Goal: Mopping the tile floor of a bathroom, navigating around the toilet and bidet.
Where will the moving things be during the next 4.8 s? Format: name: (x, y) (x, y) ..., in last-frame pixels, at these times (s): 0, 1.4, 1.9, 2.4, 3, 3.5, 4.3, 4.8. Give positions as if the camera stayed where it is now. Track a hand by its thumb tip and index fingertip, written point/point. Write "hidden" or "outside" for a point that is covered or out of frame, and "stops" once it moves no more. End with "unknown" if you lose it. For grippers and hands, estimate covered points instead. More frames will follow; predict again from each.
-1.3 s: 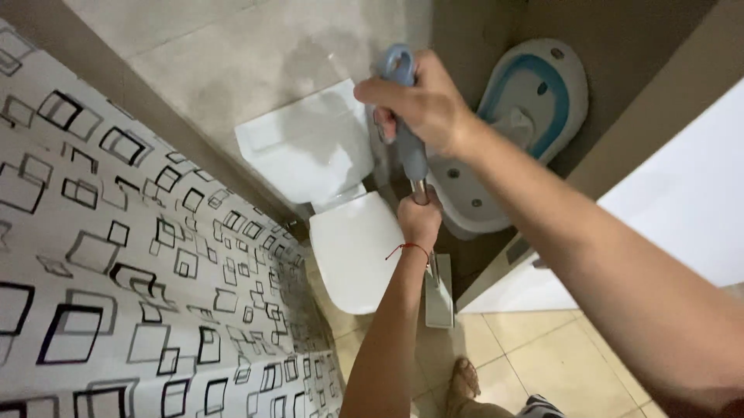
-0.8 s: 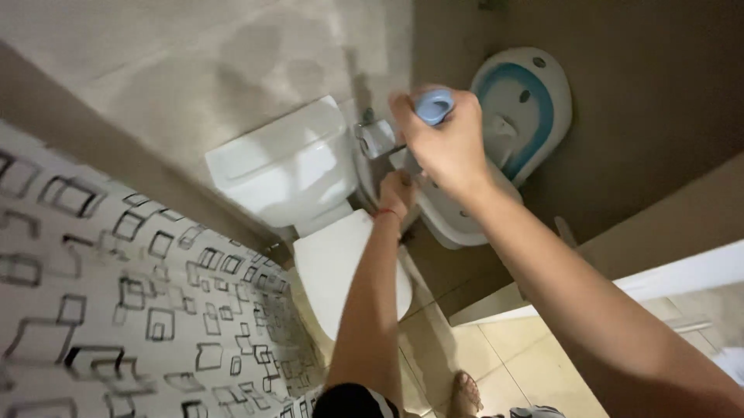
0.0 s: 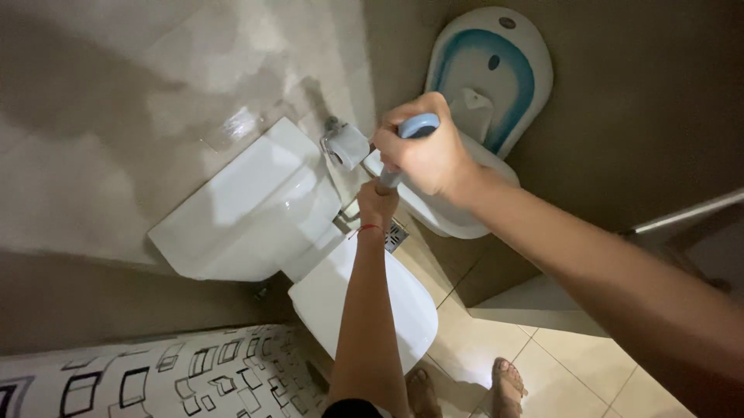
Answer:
flat mop with blue-gray grip: (382, 186) (397, 146) (390, 159) (399, 189) (452, 195) (516, 209) (521, 231) (409, 205)
left hand: (389, 183)/(389, 185) (403, 149)/(398, 155) (394, 162)/(390, 176) (401, 181)/(398, 199) (454, 194)/(450, 202) (511, 200)/(499, 219) (515, 226)/(503, 233) (408, 204)/(406, 202)
right hand: (380, 138)/(389, 157) (389, 86)/(400, 105) (366, 74)/(394, 70) (362, 112)/(392, 99) (451, 75)/(454, 80) (555, 85)/(571, 109) (613, 151)/(619, 182) (440, 190)/(438, 197)

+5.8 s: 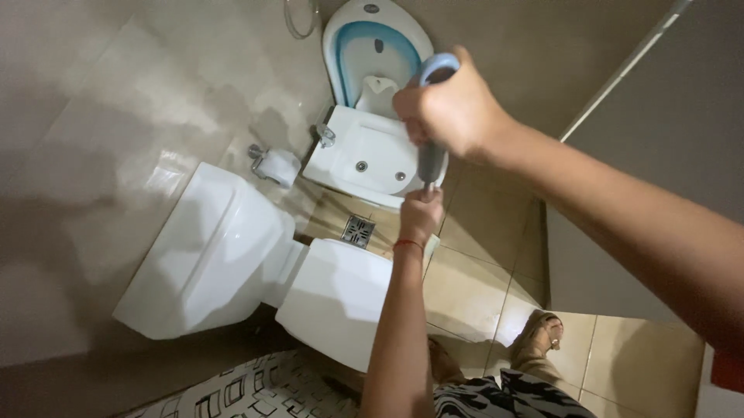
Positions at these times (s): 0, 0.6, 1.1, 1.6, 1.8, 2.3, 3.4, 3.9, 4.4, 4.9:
flat mop with blue-gray grip: (428, 189) (593, 123) (577, 52) (544, 49) (537, 56) (540, 92) (621, 43) (659, 57) (660, 126) (588, 178)
left hand: (438, 190)/(439, 202) (585, 143)/(562, 158) (569, 77)/(548, 92) (537, 62)/(526, 80) (529, 70)/(521, 87) (530, 117)/(528, 123) (602, 63)/(587, 74) (633, 78)/(621, 99) (642, 140)/(628, 153) (578, 195)/(574, 204)
right hand: (398, 105)/(415, 130) outside outside outside outside outside outside outside outside (704, 9)/(700, 31)

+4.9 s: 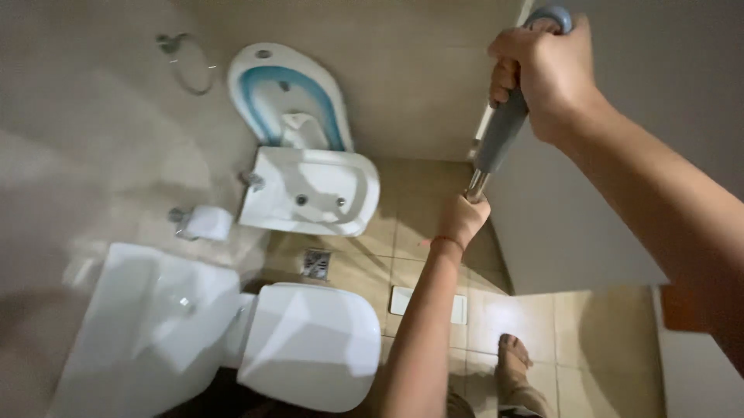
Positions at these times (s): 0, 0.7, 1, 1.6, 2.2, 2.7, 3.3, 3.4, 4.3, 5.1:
flat mop with blue-gray grip: (475, 189) (265, 216) (253, 207) (253, 130) (242, 137) (245, 155) (221, 146) (221, 132) (242, 151) (218, 175)
left hand: (484, 200)/(484, 208) (284, 210)/(289, 217) (269, 208)/(272, 213) (272, 140)/(273, 149) (258, 148)/(255, 156) (260, 174)/(259, 181) (235, 165)/(238, 170) (235, 148)/(237, 153) (259, 168)/(261, 175) (240, 176)/(251, 186)
right hand: (503, 36)/(505, 56) (204, 145)/(226, 160) (212, 142)/(217, 152) (228, 23)/(246, 28) (214, 35)/(230, 36) (218, 69)/(237, 71) (172, 64)/(194, 70) (174, 48)/(194, 53) (206, 61)/(229, 68) (125, 110)/(141, 98)

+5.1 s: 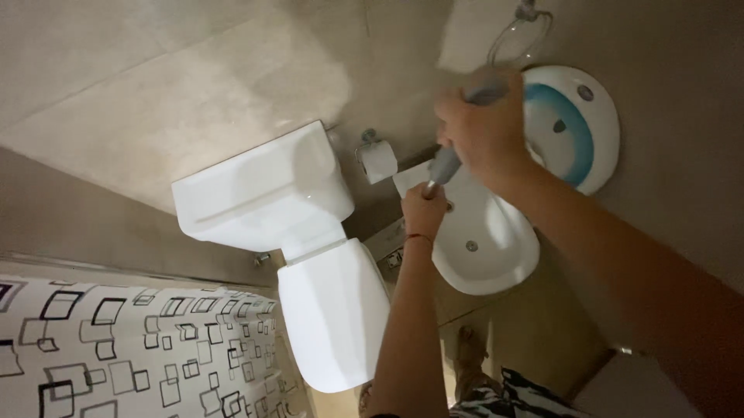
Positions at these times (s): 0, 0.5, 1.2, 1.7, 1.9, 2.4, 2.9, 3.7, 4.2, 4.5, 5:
flat mop with blue-gray grip: (431, 189) (404, 251) (506, 414) outside (657, 386) (643, 328) (649, 330) outside outside outside outside
left hand: (439, 187)/(437, 202) (434, 240)/(427, 251) (526, 393)/(502, 398) (668, 410)/(634, 380) (632, 345)/(615, 334) (629, 312)/(612, 298) (641, 315)/(618, 307) (620, 400)/(601, 384) outside outside outside/(699, 414)
right hand: (443, 101)/(465, 106) (387, 168)/(418, 168) (579, 370)/(585, 400) outside outside outside outside outside outside outside outside

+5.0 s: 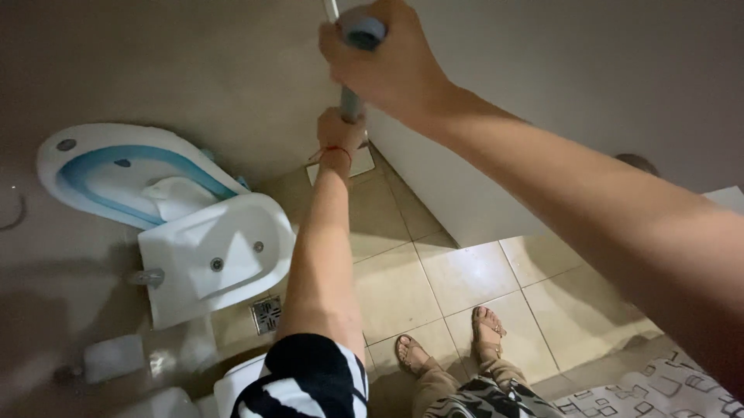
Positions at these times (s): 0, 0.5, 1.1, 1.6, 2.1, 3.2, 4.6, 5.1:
flat mop with blue-gray grip: (349, 118) (356, 119) (400, 155) (430, 240) (383, 247) (284, 365) outside (341, 321)
white door with metal handle: (546, 99) (546, 99) (546, 99) (546, 99) (528, 85) (346, 180) (282, 134) (173, 90)
left hand: (365, 113)/(354, 122) (365, 113)/(362, 125) (411, 152)/(406, 166) (432, 223)/(427, 234) (402, 244)/(394, 252) (292, 356)/(306, 364) outside (339, 325)/(352, 320)
right hand: (325, 35)/(347, 73) (322, 17)/(340, 43) (377, 19)/(386, 53) (422, 121)/(436, 142) outside unknown

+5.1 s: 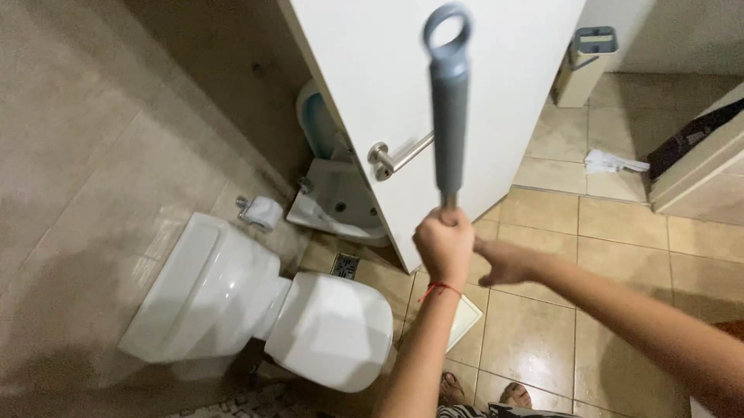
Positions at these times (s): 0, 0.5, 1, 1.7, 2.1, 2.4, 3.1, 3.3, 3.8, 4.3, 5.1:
flat mop with blue-gray grip: (449, 211) (579, 151) (703, 124) (742, 95) outside outside outside (742, 60) outside outside outside
left hand: (449, 209)/(453, 218) (616, 139)/(575, 169) (595, 186)/(587, 174) outside/(739, 94) (641, 131)/(611, 122) (521, 169)/(504, 167) (626, 135)/(616, 134) (648, 130)/(635, 122) (725, 16)/(722, 8) outside outside
right hand: (481, 280)/(459, 240) (539, 235)/(538, 225) (713, 109)/(718, 115) (684, 155)/(696, 127) (725, 95)/(739, 97) outside outside (738, 48)/outside (732, 41)/outside outside outside

